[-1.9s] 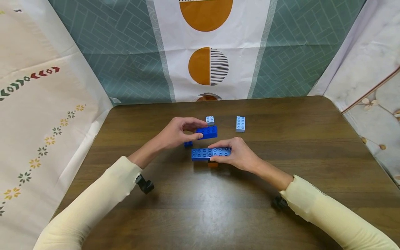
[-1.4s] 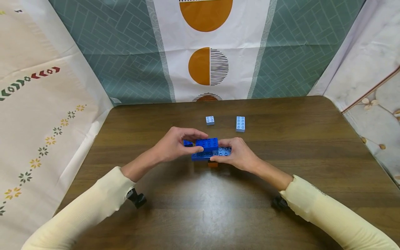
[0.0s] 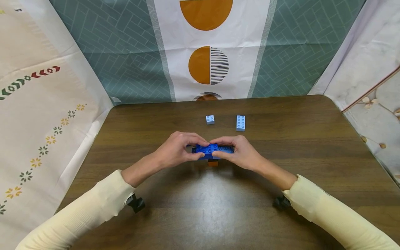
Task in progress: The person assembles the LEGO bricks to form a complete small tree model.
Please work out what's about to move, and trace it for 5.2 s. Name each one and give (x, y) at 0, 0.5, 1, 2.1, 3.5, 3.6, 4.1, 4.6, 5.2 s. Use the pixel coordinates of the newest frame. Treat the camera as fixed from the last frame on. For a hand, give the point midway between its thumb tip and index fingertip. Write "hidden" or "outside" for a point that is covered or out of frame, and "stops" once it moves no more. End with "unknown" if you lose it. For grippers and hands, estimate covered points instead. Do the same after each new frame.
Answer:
right hand: (209, 149) (209, 150) (209, 151) (209, 150) (212, 142) (214, 137) (216, 118) (212, 117) (208, 117)

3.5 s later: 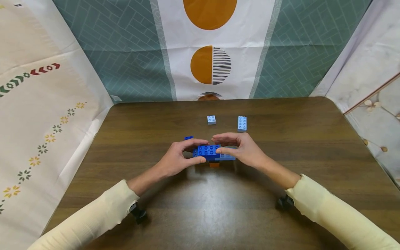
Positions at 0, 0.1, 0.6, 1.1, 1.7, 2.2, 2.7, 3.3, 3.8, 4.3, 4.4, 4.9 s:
small pale blue square brick: (211, 119) (211, 119) (211, 119) (211, 119) (211, 120) (213, 119) (218, 120) (228, 136) (227, 149) stops
right hand: (214, 143) (216, 138) (218, 118) (214, 117) (210, 117) (211, 116) (216, 118) (225, 134) (224, 147) (224, 150) stops

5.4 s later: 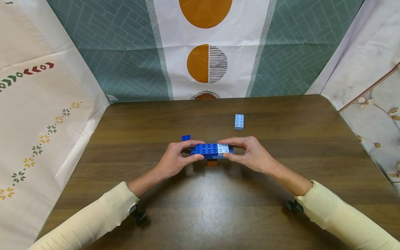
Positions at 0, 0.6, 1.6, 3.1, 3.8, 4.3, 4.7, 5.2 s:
right hand: (219, 150) (215, 150) (216, 150) (220, 138) (241, 118) (238, 119) (235, 121) (234, 123)

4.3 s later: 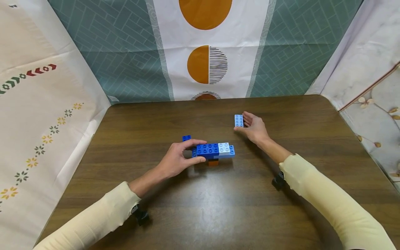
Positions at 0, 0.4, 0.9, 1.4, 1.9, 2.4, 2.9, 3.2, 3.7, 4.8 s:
long pale blue brick: (239, 122) (237, 122) (234, 124) (230, 126) (223, 132) (218, 142) (214, 146) stops
right hand: (238, 119) (236, 121) (234, 123) (231, 125) (225, 132) (219, 141) (216, 145) stops

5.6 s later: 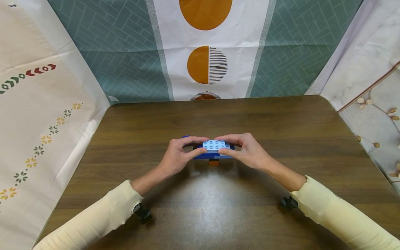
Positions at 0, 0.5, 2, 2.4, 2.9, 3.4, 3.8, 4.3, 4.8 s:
left hand: (205, 146) (205, 146) (205, 146) (204, 146) (184, 130) (181, 136) (183, 138) stops

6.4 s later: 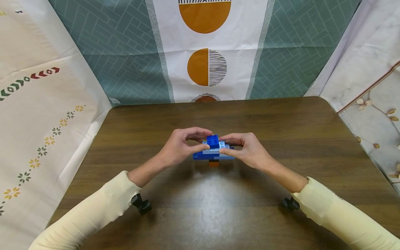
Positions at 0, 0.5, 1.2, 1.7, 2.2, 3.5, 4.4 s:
left hand: (208, 141) (209, 143) (210, 144) (210, 143) (208, 143) (196, 151) (195, 151)
right hand: (217, 146) (217, 147) (218, 146) (218, 145) (215, 144) (228, 151) (230, 150)

